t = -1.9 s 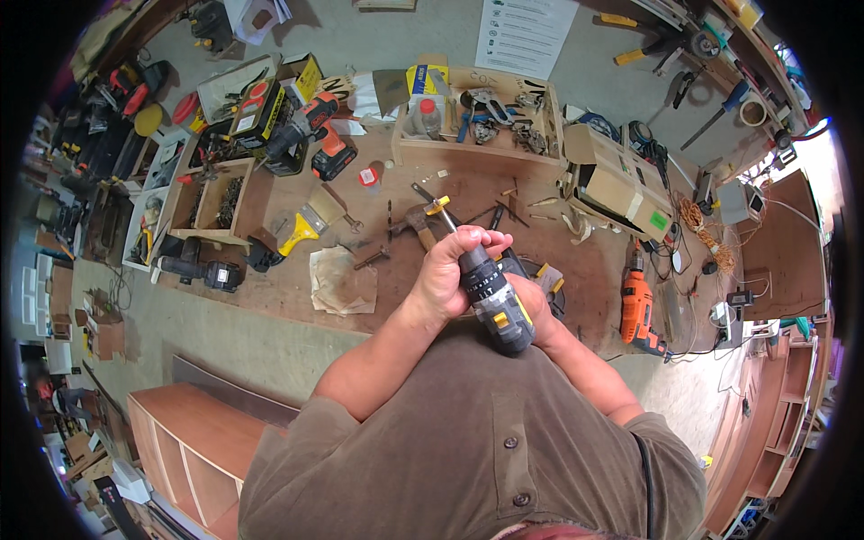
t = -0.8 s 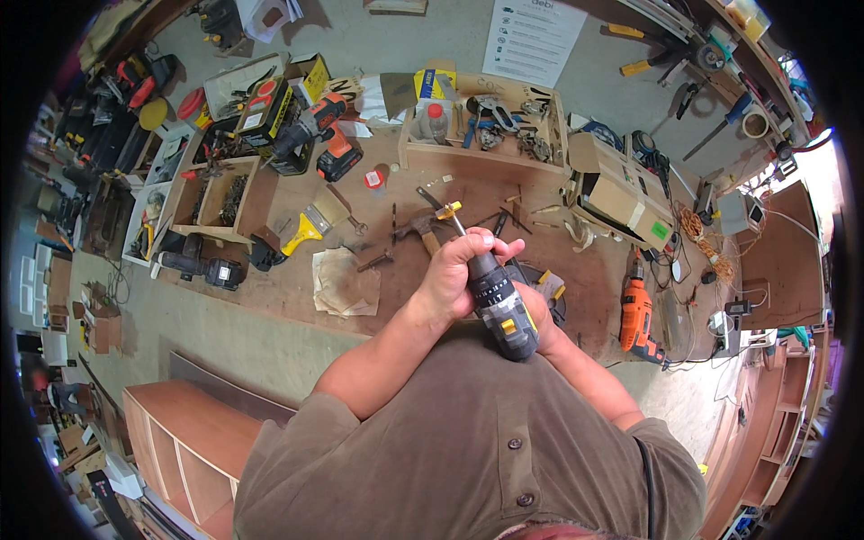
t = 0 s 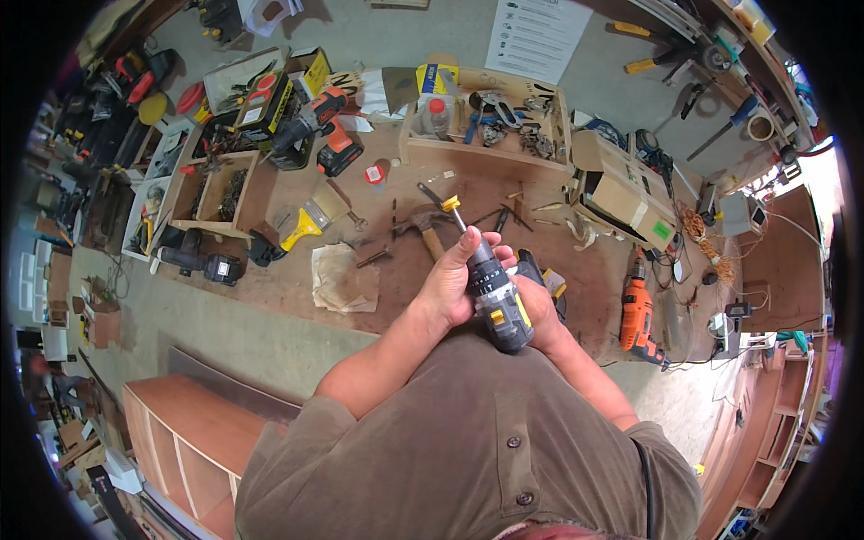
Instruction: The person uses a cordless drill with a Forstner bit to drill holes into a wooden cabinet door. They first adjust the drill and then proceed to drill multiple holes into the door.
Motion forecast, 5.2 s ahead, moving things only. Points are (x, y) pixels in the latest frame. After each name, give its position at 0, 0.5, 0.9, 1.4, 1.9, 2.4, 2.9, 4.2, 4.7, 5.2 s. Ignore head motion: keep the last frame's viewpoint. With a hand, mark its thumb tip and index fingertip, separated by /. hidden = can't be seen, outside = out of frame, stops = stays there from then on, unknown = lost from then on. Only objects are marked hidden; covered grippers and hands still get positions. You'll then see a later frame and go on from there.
grey and yellow cordless drill with Forstner bit: (497, 300) (496, 304) (495, 309) (496, 307) (494, 304) (496, 303) (494, 307) (494, 311) (492, 308) (491, 316)
left hand: (466, 229)/(492, 239) (471, 226)/(482, 239) (483, 239)/(485, 248) (483, 238)/(486, 246) (484, 234)/(487, 244) (488, 224)/(490, 231) (486, 235)/(489, 241) (485, 234)/(486, 250) (484, 232)/(485, 245) (482, 259)/(484, 254)

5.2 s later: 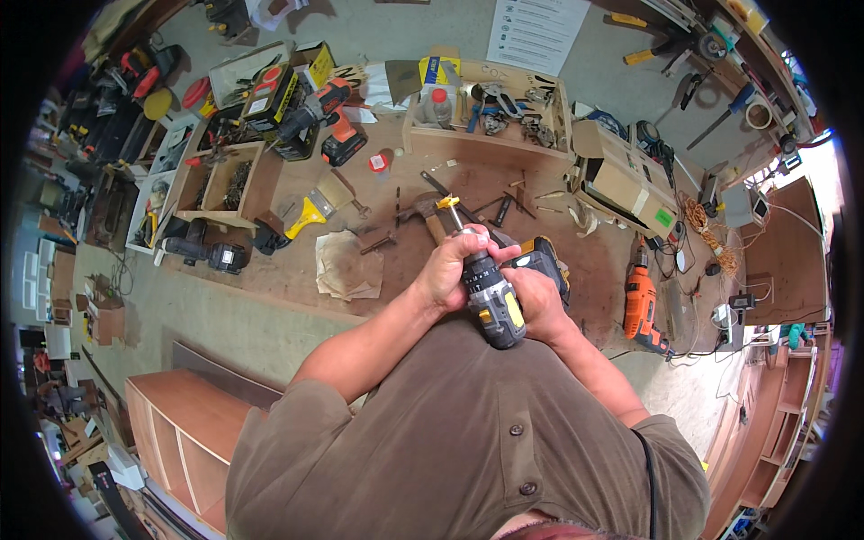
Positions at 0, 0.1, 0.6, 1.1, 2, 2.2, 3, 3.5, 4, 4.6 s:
grey and yellow cordless drill with Forstner bit: (493, 297) (493, 299) (497, 268) (459, 283) (343, 434) (286, 427) (153, 336) (94, 278) (80, 268) (69, 301)
left hand: (483, 239)/(485, 234) (481, 244)/(483, 237) (407, 242)/(456, 201) (371, 308)/(378, 279) (315, 456)/(291, 415) (263, 446)/(246, 407) (121, 481)/(116, 469) (51, 382)/(53, 381) (46, 356)/(46, 359) (52, 352)/(52, 351)
right hand: (495, 306)/(498, 273) (494, 307)/(497, 273) (486, 302)/(482, 263) (485, 336)/(437, 300) (395, 437)/(345, 447) (333, 437)/(295, 440) (165, 358)/(163, 343) (97, 296)/(103, 285) (82, 283)/(88, 270) (72, 302)/(74, 302)

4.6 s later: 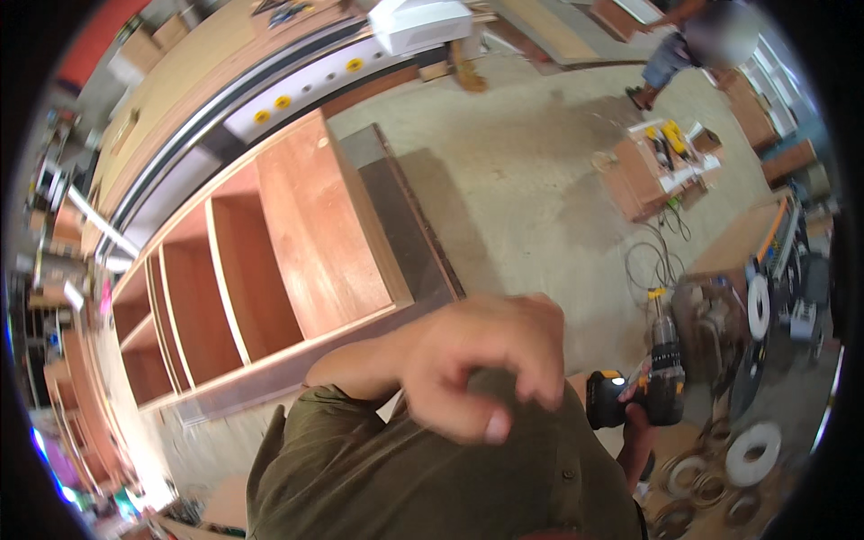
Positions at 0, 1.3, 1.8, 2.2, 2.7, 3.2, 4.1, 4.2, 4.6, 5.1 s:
grey and yellow cordless drill with Forstner bit: (661, 378) (418, 29) (343, 61) (309, 86) (278, 98) (294, 96) (308, 128) stops
left hand: (523, 423)/(549, 405) (412, 178)/(413, 189) (429, 158)/(432, 167) (409, 149)/(412, 155) (346, 121)/(335, 145) (335, 159)/(336, 191) (286, 103)/(284, 117) stops
right hand: (629, 412)/(647, 372) (442, 32)/(431, 34) (366, 52)/(359, 53) (323, 67)/(315, 75) (289, 80)/(285, 88) (305, 79)/(301, 87) (309, 102)/(303, 118) (309, 101)/(304, 118) (306, 100)/(300, 115) (302, 99)/(297, 114)

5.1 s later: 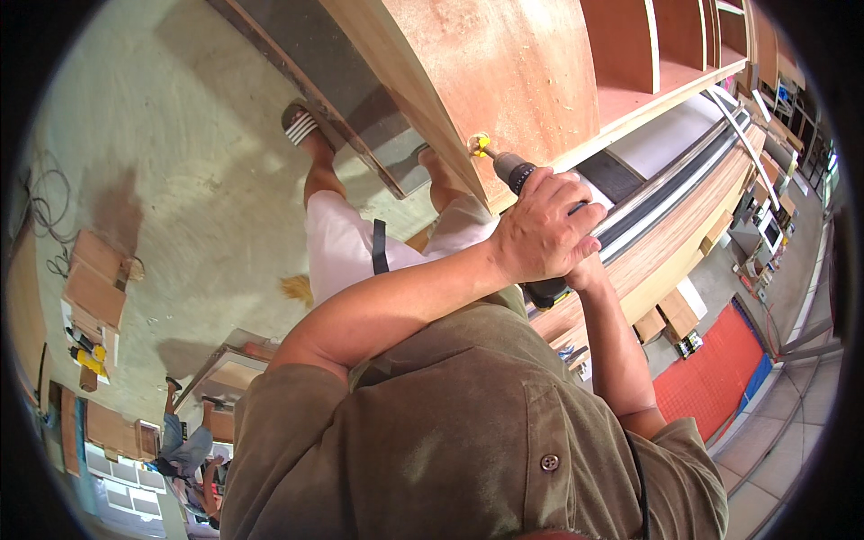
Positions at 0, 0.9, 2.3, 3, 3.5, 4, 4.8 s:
grey and yellow cordless drill with Forstner bit: (527, 182) (522, 174) (517, 171) (553, 174) (550, 176) (553, 168) (555, 170)
left hand: (596, 245)/(601, 211) (592, 220)/(596, 207) (609, 232)/(606, 186) (370, 216)/(348, 204) (370, 209)/(348, 197) (368, 213)/(347, 202) (367, 216)/(346, 204)
right hand: (540, 247)/(543, 215) (549, 245)/(541, 209) (552, 237)/(546, 204) (543, 214)/(530, 189) (542, 215)/(531, 193) (553, 207)/(542, 187) (552, 211)/(543, 190)

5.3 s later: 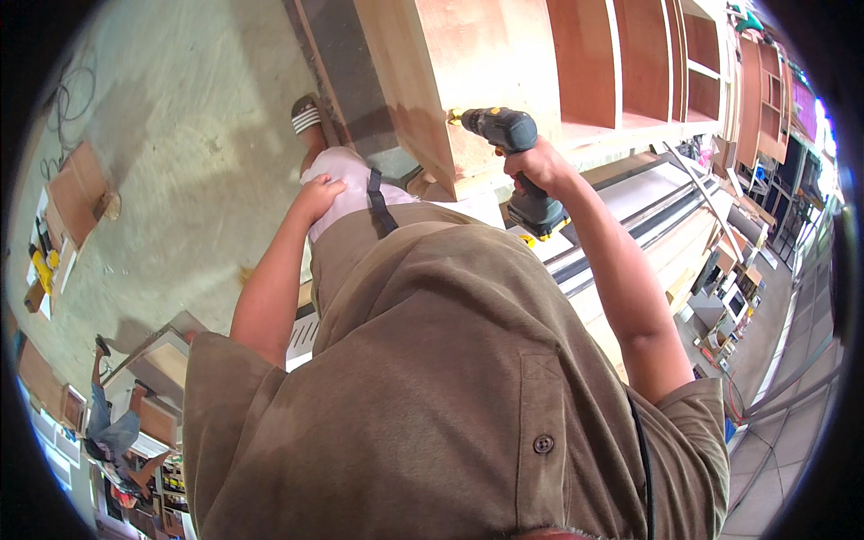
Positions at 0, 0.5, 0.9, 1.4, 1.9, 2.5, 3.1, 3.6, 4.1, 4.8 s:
grey and yellow cordless drill with Forstner bit: (512, 136) (502, 138) (518, 159) (482, 126) (481, 128) (471, 146) (474, 160) (481, 157) (470, 148) (470, 145)
right hand: (508, 168)/(502, 158) (501, 167)/(504, 168) (497, 174)/(494, 161) (495, 177)/(490, 165) (488, 190)/(483, 177) (473, 200)/(479, 183) (482, 200)/(479, 183) (486, 199)/(485, 189) (470, 196)/(474, 178) (470, 193)/(474, 178)

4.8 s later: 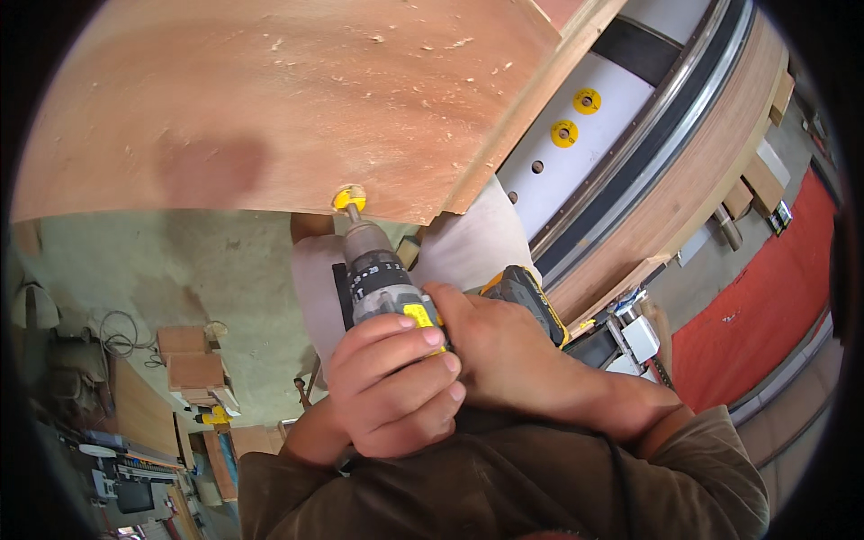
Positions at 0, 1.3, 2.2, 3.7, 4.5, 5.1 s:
grey and yellow cordless drill with Forstner bit: (391, 300) (428, 281) (425, 279) (680, 292) (720, 310) (729, 323)
left hand: (454, 398)/(453, 391) (483, 398)/(484, 380) (500, 391)/(495, 377) (324, 173)/(333, 145) (330, 176)/(329, 166) (339, 168)/(341, 160)
right hand: (438, 364)/(437, 304) (468, 331)/(470, 301) (467, 343)/(464, 298) (651, 354)/(631, 268) (694, 342)/(699, 322) (702, 352)/(709, 332)

